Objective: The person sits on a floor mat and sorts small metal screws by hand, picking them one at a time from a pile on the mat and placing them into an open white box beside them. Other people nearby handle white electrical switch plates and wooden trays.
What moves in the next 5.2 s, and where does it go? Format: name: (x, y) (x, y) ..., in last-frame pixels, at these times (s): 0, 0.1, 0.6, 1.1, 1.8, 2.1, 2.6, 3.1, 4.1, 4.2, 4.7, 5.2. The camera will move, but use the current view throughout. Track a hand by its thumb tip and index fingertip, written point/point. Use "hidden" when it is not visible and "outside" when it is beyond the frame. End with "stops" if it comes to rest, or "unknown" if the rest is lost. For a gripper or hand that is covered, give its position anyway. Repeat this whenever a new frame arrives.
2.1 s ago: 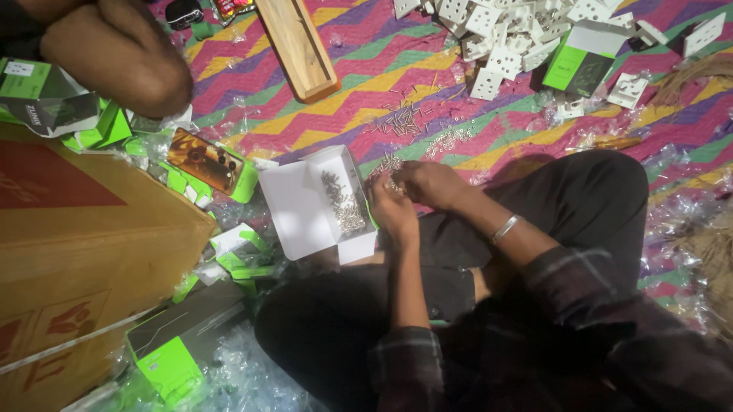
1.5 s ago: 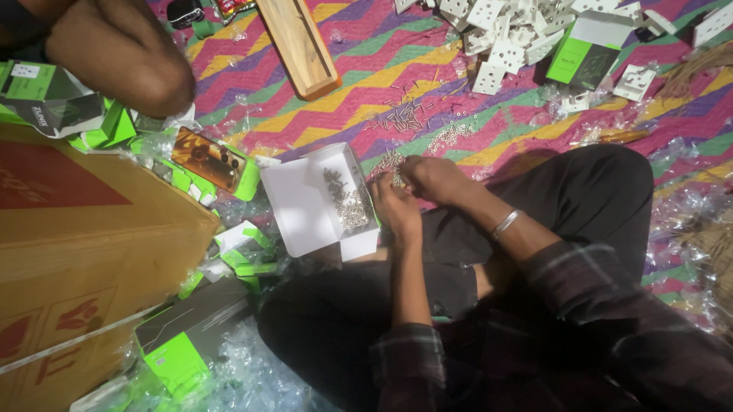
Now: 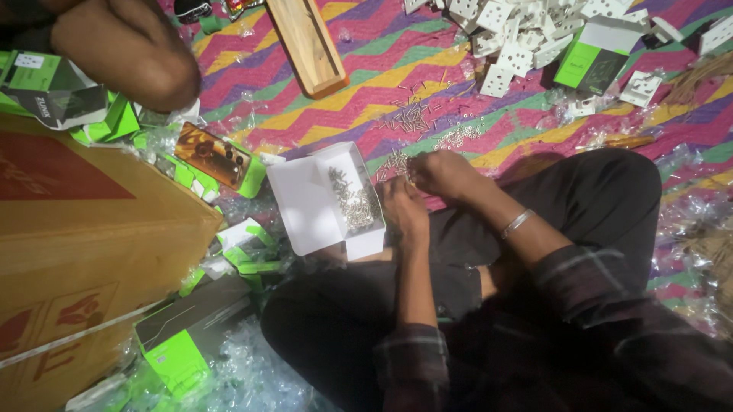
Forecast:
left hand: (407, 186)/(405, 179) (408, 184)/(406, 176) (405, 185)/(400, 171) (411, 180)/(405, 170) (413, 173)/(406, 160) (411, 180)/(412, 175) (414, 177)/(413, 171) (420, 181)/(403, 163) (417, 177)/(412, 168) (415, 173)/(414, 167) (406, 174)/(417, 177) (408, 173)/(419, 180)
right hand: (416, 180)/(416, 173) (412, 182)/(414, 176) (415, 179)/(420, 173) (419, 155)/(421, 147) (413, 166)/(414, 168) (415, 163)/(417, 168) (416, 164)/(421, 168) (416, 163)/(417, 165) (421, 170)/(421, 171) (421, 174)/(421, 173) (416, 178)/(413, 177) (421, 179)/(419, 177)

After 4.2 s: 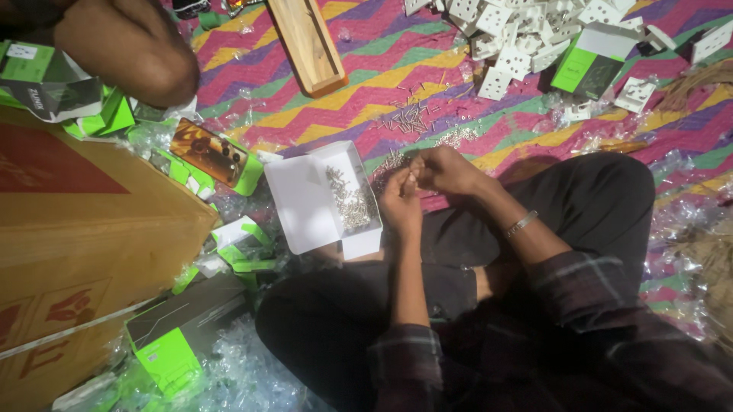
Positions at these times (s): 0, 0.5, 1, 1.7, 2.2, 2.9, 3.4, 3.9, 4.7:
right hand: (417, 176)/(417, 175) (412, 179)/(409, 179) (417, 180)/(415, 179) (421, 187)/(420, 182) (413, 161)/(414, 157) (409, 181)/(403, 167) (410, 185)/(409, 175) (416, 176)/(412, 169) (405, 176)/(413, 175)

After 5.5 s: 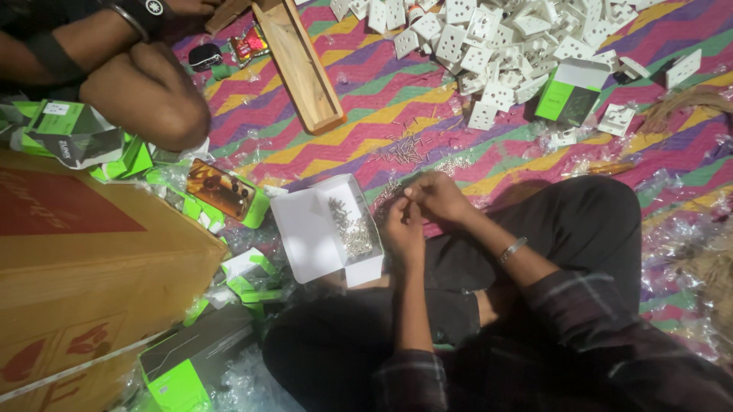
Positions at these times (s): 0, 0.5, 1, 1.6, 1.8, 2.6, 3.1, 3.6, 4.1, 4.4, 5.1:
small metal screw: (409, 195) (404, 199) (407, 200) (406, 203) (405, 201) (397, 201) (383, 203) (385, 203) (387, 202) (395, 204) (393, 204)
left hand: (413, 203)/(404, 198) (402, 202)/(402, 200) (408, 207)/(406, 202) (403, 205)/(402, 202) (404, 205)/(404, 201) (395, 201)/(403, 202) (381, 202)/(381, 201) (376, 192)/(376, 193) (385, 204)/(385, 210) (394, 204)/(388, 201) (391, 207)/(390, 203)
right hand: (408, 190)/(412, 198) (409, 202)/(406, 193) (410, 197)/(420, 208) (408, 203)/(411, 204) (407, 199)/(415, 207) (405, 205)/(405, 206) (389, 205)/(389, 206) (388, 197)/(389, 202) (396, 211)/(393, 205) (402, 207)/(406, 201) (398, 213)/(390, 202)

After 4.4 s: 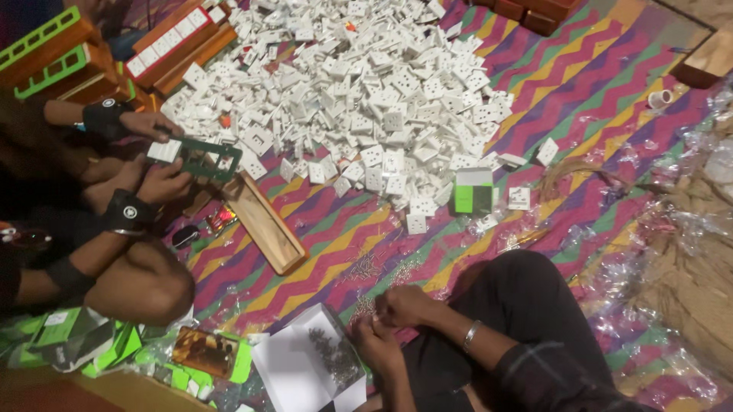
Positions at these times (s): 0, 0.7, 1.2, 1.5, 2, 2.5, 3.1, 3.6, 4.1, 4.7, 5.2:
left hand: (375, 318)/(369, 316) (374, 321)/(373, 318) (369, 317)/(366, 315) (362, 315)/(377, 319) (369, 319)/(376, 318) (380, 319)/(381, 321) (374, 319)/(377, 320) (368, 317)/(381, 315) (367, 319)/(376, 312) (365, 297)/(371, 299) (368, 313)/(368, 314)
right hand: (382, 319)/(385, 312) (380, 326)/(370, 318) (378, 329)/(381, 324) (375, 326)/(367, 319) (377, 322)/(373, 318) (383, 312)/(376, 313) (379, 312)/(376, 312) (383, 319)/(378, 317) (382, 323)/(374, 318) (384, 301)/(379, 295) (377, 317)/(378, 315)

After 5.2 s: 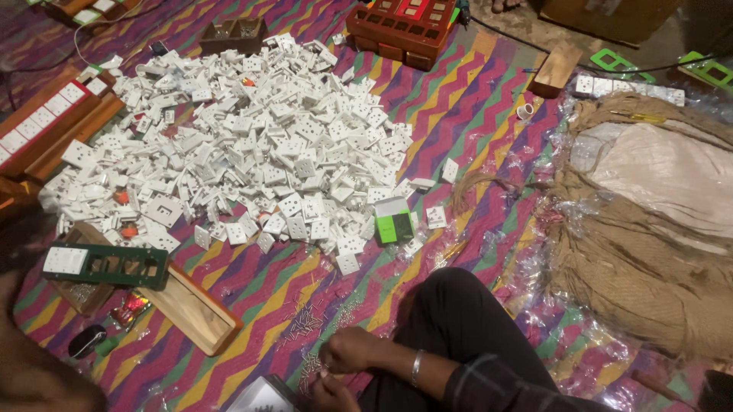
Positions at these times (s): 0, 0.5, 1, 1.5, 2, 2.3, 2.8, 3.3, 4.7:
small metal screw: hidden hidden hidden hidden (329, 366) (333, 370) (331, 373) (321, 380) (345, 364)
left hand: (321, 365)/(321, 366) (327, 385)/(314, 375) (319, 371)/(316, 369) (322, 379)/(319, 375) (332, 371)/(324, 368) (335, 371)/(331, 371) (334, 378)/(332, 372) (321, 379)/(330, 382) (343, 366)/(350, 364)
right hand: (330, 368)/(331, 365) (327, 375)/(326, 369) (331, 379)/(316, 374) (327, 382)/(328, 378) (332, 363)/(331, 364) (339, 371)/(337, 365) (334, 371)/(331, 366) (332, 378)/(327, 377) (352, 365)/(347, 366)

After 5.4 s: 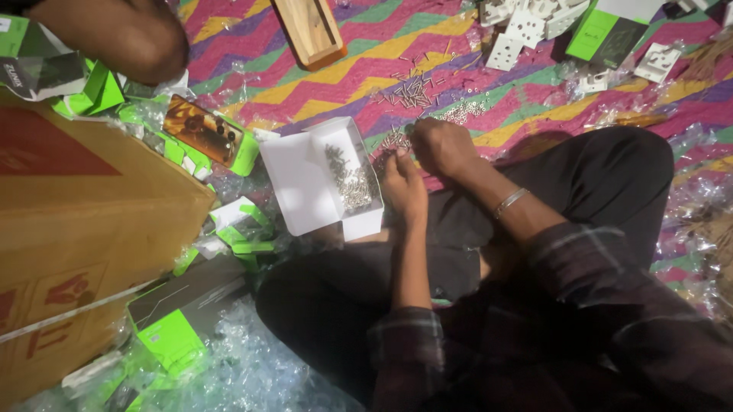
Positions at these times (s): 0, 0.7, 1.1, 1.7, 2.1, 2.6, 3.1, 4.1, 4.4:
left hand: (403, 154)/(401, 153) (409, 152)/(411, 150) (409, 151)/(417, 146) (399, 156)/(399, 161) (395, 158)/(397, 166) (394, 158)/(397, 162) (390, 158)/(394, 169) (390, 153)/(394, 154) (390, 151)/(405, 165)
right hand: (411, 138)/(420, 136) (418, 155)/(413, 153) (416, 146)/(415, 145) (413, 168)/(403, 154) (408, 157)/(403, 149) (407, 156)/(402, 151) (402, 152)/(403, 151) (399, 161)/(395, 154) (407, 159)/(403, 156)

